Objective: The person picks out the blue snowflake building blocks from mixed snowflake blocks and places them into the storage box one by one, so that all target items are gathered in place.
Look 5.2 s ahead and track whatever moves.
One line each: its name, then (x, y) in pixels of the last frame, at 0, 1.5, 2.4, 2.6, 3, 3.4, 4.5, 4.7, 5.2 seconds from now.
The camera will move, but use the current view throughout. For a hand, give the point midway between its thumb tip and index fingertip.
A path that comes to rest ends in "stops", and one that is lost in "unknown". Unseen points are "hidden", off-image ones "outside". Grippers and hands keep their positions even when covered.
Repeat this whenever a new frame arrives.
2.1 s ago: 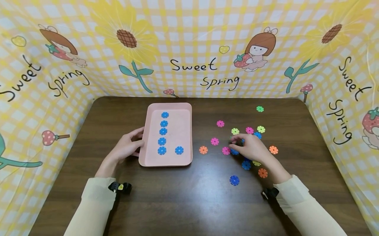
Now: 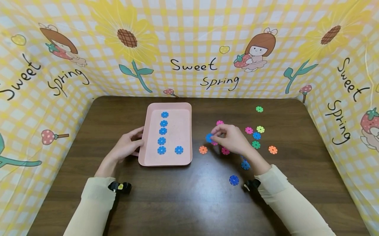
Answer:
blue snowflake block: (210, 138) (179, 139) stops
blue snowflake block: hidden (243, 144) (243, 144) (243, 144) (243, 144) (243, 144) (241, 144) (240, 145) (226, 136)
right hand: (205, 136) (175, 133) (219, 130) (228, 132) (235, 139) (236, 144) (235, 144) (234, 144) (221, 135)

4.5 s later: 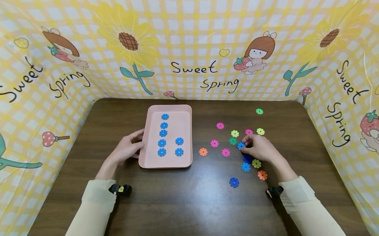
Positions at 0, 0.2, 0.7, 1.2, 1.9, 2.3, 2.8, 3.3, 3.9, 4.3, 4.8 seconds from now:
blue snowflake block: (242, 146) (240, 147) (227, 138) (201, 132) (180, 130) stops
right hand: (235, 146) (235, 146) (222, 136) (196, 130) (176, 128) (174, 127) (186, 123) (217, 124) (247, 131) (250, 135) (249, 138)

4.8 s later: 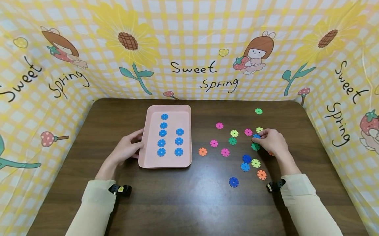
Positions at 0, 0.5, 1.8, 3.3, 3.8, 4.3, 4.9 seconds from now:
blue snowflake block: (256, 137) (256, 137) (195, 119) (180, 125) stops
right hand: (249, 138) (250, 134) (190, 118) (189, 116) (213, 126) (231, 144) (236, 165)

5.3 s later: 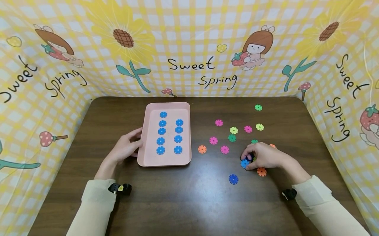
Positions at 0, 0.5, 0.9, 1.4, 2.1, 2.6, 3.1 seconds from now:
blue snowflake block: (245, 163) (245, 163) (238, 155) (217, 136) (187, 116) (179, 114) (179, 115)
right hand: (237, 165) (238, 163) (231, 152) (212, 134) (183, 114) (175, 112) (174, 110)

